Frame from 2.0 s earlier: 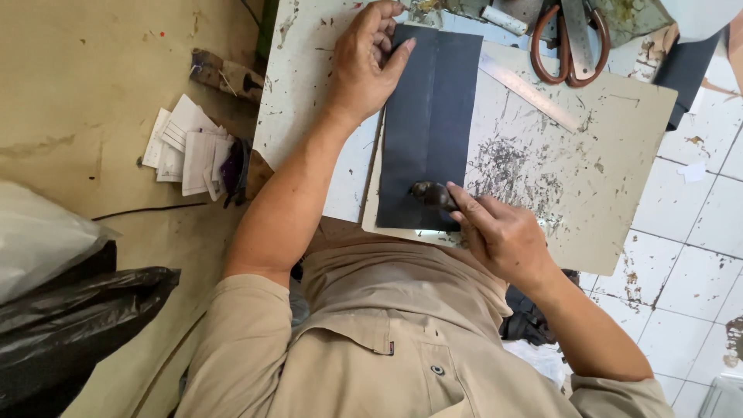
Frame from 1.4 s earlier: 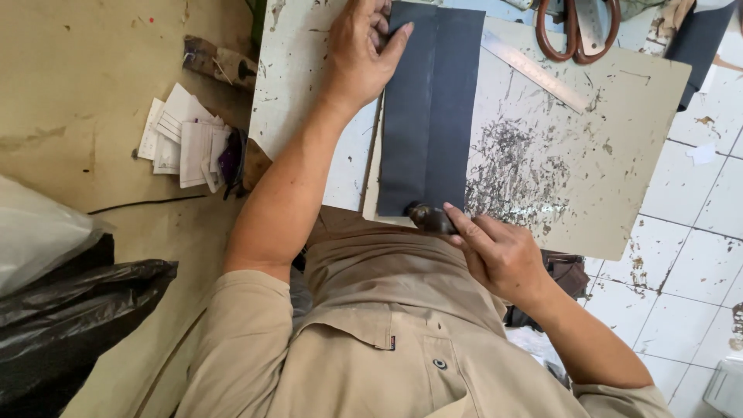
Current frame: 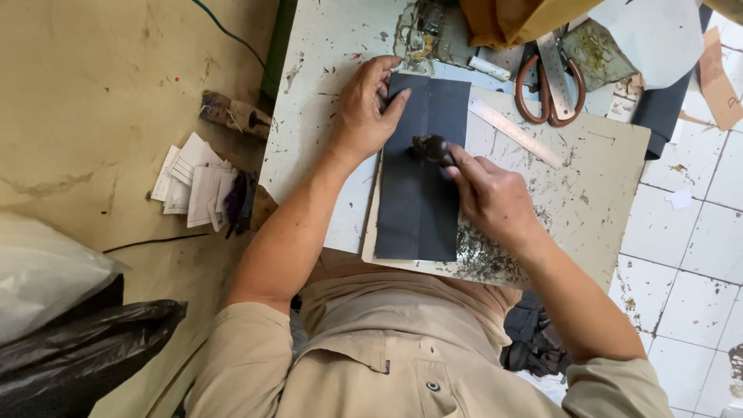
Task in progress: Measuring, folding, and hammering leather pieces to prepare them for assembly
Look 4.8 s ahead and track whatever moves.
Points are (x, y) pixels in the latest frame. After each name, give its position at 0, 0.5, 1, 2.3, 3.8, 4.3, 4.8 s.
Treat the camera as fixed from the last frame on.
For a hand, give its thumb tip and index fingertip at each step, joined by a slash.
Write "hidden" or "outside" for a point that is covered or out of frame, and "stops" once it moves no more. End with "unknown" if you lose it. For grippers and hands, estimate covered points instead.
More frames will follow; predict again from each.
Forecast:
dark metal hammer: (441, 154) (446, 102) (451, 79) (610, 215) stops
wide seamed black leather panel: (423, 170) (421, 171) (420, 172) (523, 288) hidden hidden hidden
left hand: (405, 92)/(397, 64) (404, 93)/(400, 64) (406, 95)/(399, 64) (510, 234)/(517, 230) (414, 125)/(408, 103) (407, 27)/(396, 7) (406, 29)/(401, 9)
right hand: (456, 173)/(450, 148) (456, 127)/(453, 97) (456, 99)/(453, 78) (544, 257)/(574, 210) (492, 180)/(503, 152) (474, 179)/(480, 160) outside

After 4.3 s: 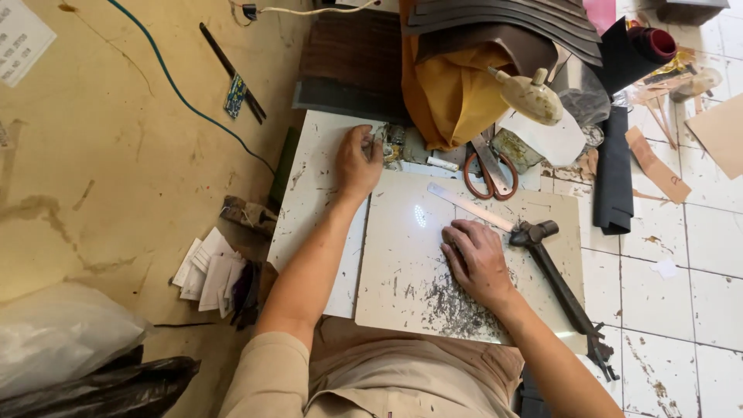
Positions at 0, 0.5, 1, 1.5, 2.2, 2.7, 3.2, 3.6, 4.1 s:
black leather strip with glued edge: (499, 26) (499, 26) (499, 26) (472, 23) (512, 148) (545, 252) (427, 283) (421, 265) (429, 263)
plain black leather strip: (348, 100) (348, 100) (348, 100) (348, 100) (347, 100) (350, 124) stops
left hand: (379, 142)/(370, 131) (378, 144)/(373, 132) (314, 103)/(287, 99) (312, 102)/(286, 96) (310, 105)/(292, 99) (308, 134)/(285, 125) (395, 252)/(393, 232) (434, 281)/(411, 229) (431, 284)/(461, 255)
right hand: (442, 245)/(444, 230) (603, 113)/(603, 112) (511, 30)/(517, 6) (502, 22)/(496, 17) unknown

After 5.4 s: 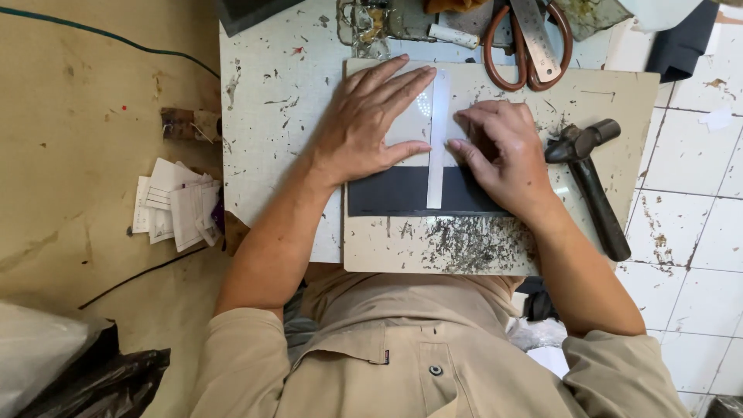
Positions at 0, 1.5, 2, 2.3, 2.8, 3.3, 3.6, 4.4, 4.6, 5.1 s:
plain black leather strip: (255, 10) (255, 10) (255, 10) (255, 10) outside (440, 270) (491, 355) (445, 232) stops
left hand: (430, 152)/(429, 70) (433, 153)/(436, 73) (432, 151)/(435, 73) (432, 151)/(436, 72) (277, 0)/outside (422, 259)/(422, 237) (442, 344)/(428, 263) (349, 228)/(344, 234) stops
right hand: (451, 143)/(461, 116) (435, 146)/(442, 107) (435, 144)/(441, 108) (436, 145)/(441, 108) (474, 136)/(481, 105) (421, 281)/(453, 237) (503, 350)/(503, 335) (532, 238)/(545, 225) (532, 236)/(540, 226) (531, 236)/(538, 225)

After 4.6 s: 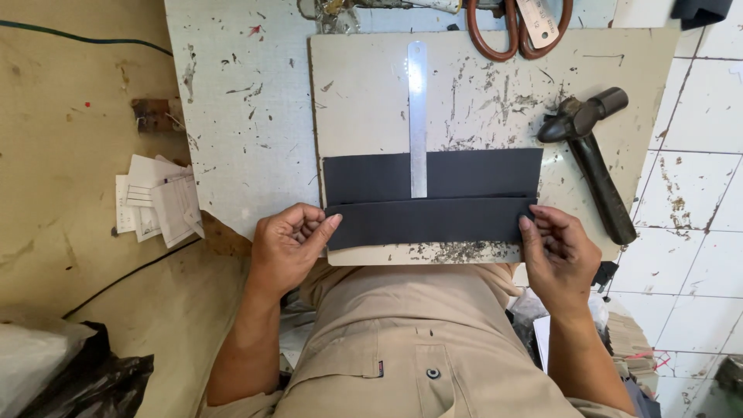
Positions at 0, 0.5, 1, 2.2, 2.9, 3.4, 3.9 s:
plain black leather strip: (430, 222) (428, 221) (424, 225) (303, 70) (320, 66) stops
left hand: (333, 219)/(326, 226) (332, 219)/(328, 228) (330, 227)/(324, 235) (212, 142)/(218, 149) (406, 204)/(391, 166) (403, 199)/(411, 184) (399, 198)/(414, 185)
right hand: (529, 219)/(538, 208) (528, 219)/(535, 207) (527, 222)/(542, 199) (438, 126)/(443, 77) (404, 117)/(408, 50) (407, 113)/(409, 44) (405, 114)/(406, 43)

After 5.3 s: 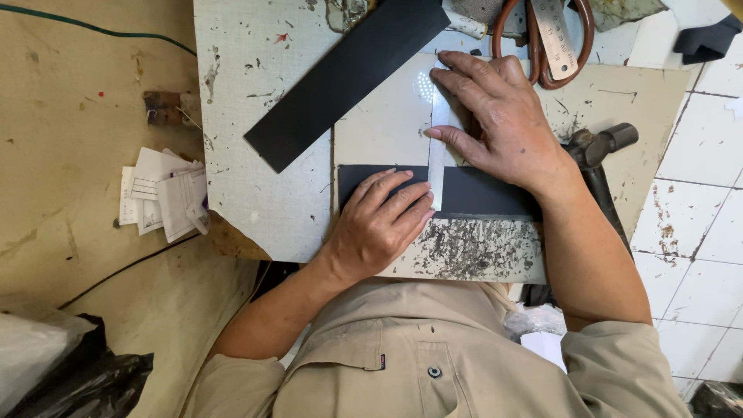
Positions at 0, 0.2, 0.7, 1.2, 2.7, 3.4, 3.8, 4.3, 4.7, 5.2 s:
plain black leather strip: (347, 80) (347, 80) (347, 80) (347, 80) (446, 246) (442, 237) stops
left hand: (431, 206)/(431, 194) (431, 205)/(431, 194) (430, 206)/(430, 194) (423, 210)/(427, 192) (344, 239)/(341, 236) (349, 233)/(344, 243) (350, 230)/(344, 244) (350, 230)/(345, 243) (348, 230)/(346, 236) (348, 228)/(347, 235)
right hand: (427, 133)/(434, 71) (428, 133)/(435, 71) (428, 134)/(435, 72) (431, 137)/(438, 73) (551, 249)/(566, 230) (541, 239)/(563, 233) stops

